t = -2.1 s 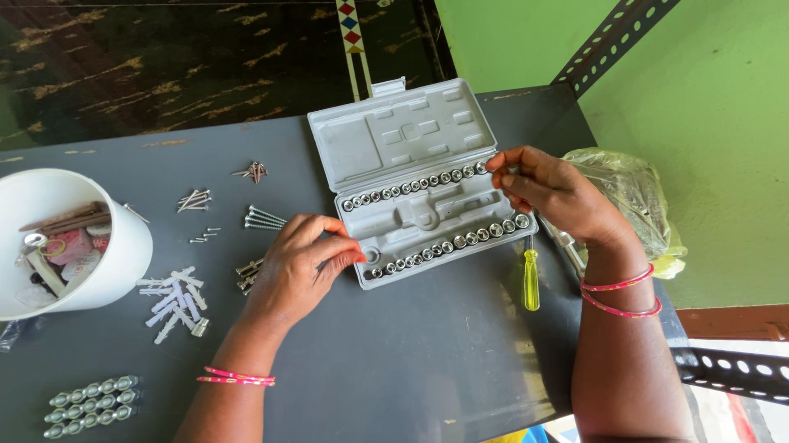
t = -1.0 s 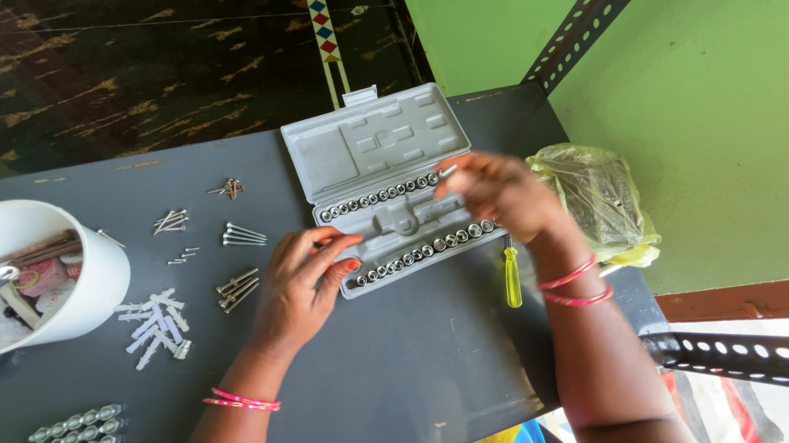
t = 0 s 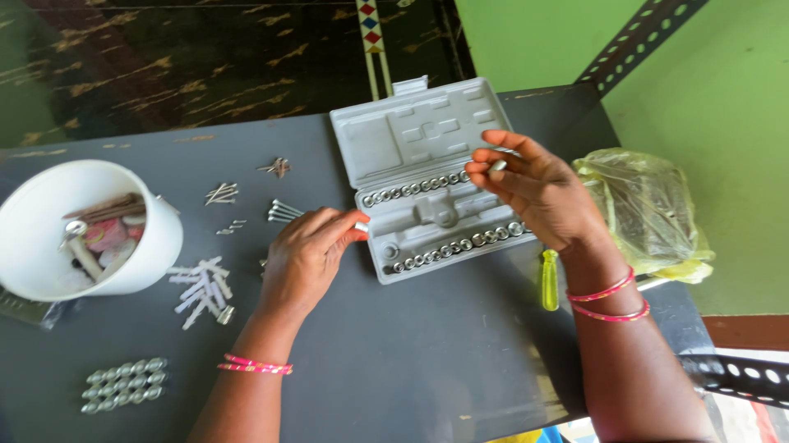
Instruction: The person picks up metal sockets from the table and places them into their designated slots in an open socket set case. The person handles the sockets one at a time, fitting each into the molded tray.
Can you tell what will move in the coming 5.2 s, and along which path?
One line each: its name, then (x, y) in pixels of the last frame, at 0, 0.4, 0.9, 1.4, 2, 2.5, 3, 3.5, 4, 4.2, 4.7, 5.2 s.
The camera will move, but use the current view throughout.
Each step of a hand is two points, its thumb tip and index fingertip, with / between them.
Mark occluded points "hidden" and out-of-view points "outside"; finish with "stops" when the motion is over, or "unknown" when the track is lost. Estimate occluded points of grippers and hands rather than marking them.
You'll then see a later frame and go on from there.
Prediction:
small chrome socket: (361, 228) (163, 174) (381, 233) (398, 240) (414, 244) hidden hidden hidden hidden hidden hidden hidden
small chrome socket: (497, 167) (497, 167) (488, 166) (461, 191) hidden hidden hidden hidden hidden hidden hidden hidden
short chrome socket: (226, 315) (226, 315) (226, 315) (226, 315) (226, 315) hidden hidden hidden hidden (413, 249) (417, 257) (417, 257)
left hand: (359, 231)/(361, 215) (154, 179)/(159, 158) (389, 234)/(374, 222) (403, 246)/(396, 231) (394, 205)/(416, 217) (366, 198)/(392, 212) (349, 194)/(376, 214) (299, 214)/(326, 228) (320, 202)/(347, 217) (330, 201)/(357, 217) (327, 198)/(356, 220) (325, 196)/(355, 217)
right hand: (497, 175)/(488, 138) (497, 170)/(493, 150) (490, 171)/(485, 153) (469, 200)/(461, 180) (432, 244)/(426, 211) (275, 304)/(251, 295) (271, 316)/(270, 304) (485, 167)/(483, 154) (457, 222)/(450, 204) (423, 259)/(411, 238) (429, 252)/(411, 227) (425, 262)/(407, 246)

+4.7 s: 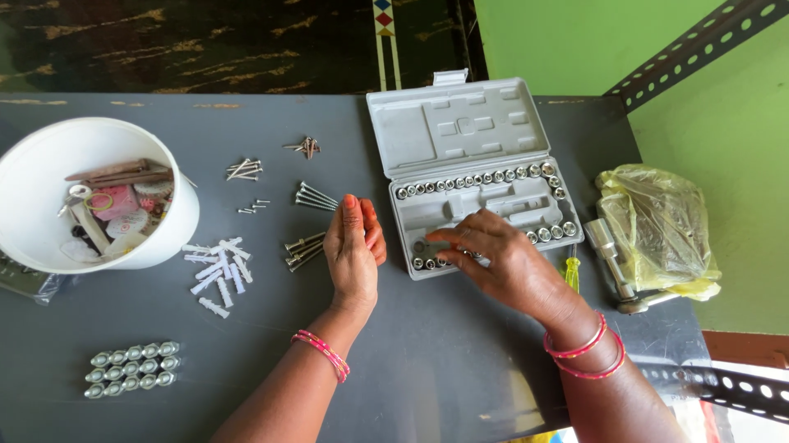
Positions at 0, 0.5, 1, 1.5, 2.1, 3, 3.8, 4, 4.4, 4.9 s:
small chrome socket: hidden hidden (370, 223) (394, 226) (427, 230) (377, 216) (431, 254) (448, 266) (569, 198) (569, 213)
small chrome socket: hidden hidden (368, 233) (400, 236) (442, 241) (568, 204) (589, 202) (589, 202) hidden hidden
left hand: (343, 197)/(370, 222) (341, 195)/(368, 219) (327, 194)/(370, 195) (353, 201)/(440, 186) (373, 205)/(438, 190) (389, 217)/(394, 214) (437, 261)/(418, 201) (443, 271)/(414, 196) (403, 229)/(403, 185) (393, 225)/(400, 190)
right hand: (447, 262)/(431, 234) (443, 272)/(426, 254) (449, 261)/(435, 239) (427, 272)/(421, 233) (443, 259)/(443, 232) (573, 213)/(575, 197) (469, 285)/(458, 252) (470, 284)/(446, 252) (593, 214)/(578, 186) (572, 219)/(572, 205)

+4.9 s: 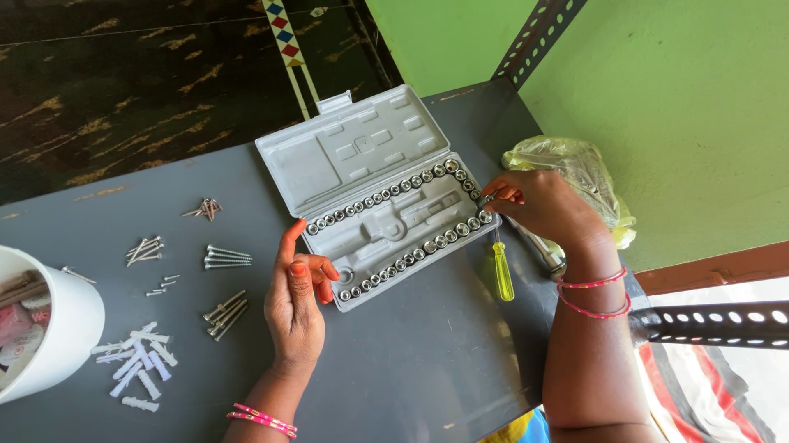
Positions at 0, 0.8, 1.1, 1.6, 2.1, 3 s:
left hand: (297, 265)/(304, 226) (295, 266)/(305, 226) (287, 263)/(300, 223) (297, 254)/(285, 226) stops
right hand: (488, 206)/(486, 192) (495, 202)/(490, 197) (493, 207)/(489, 200) (451, 234)/(445, 224) (442, 237)/(436, 229) (434, 246)/(428, 239)

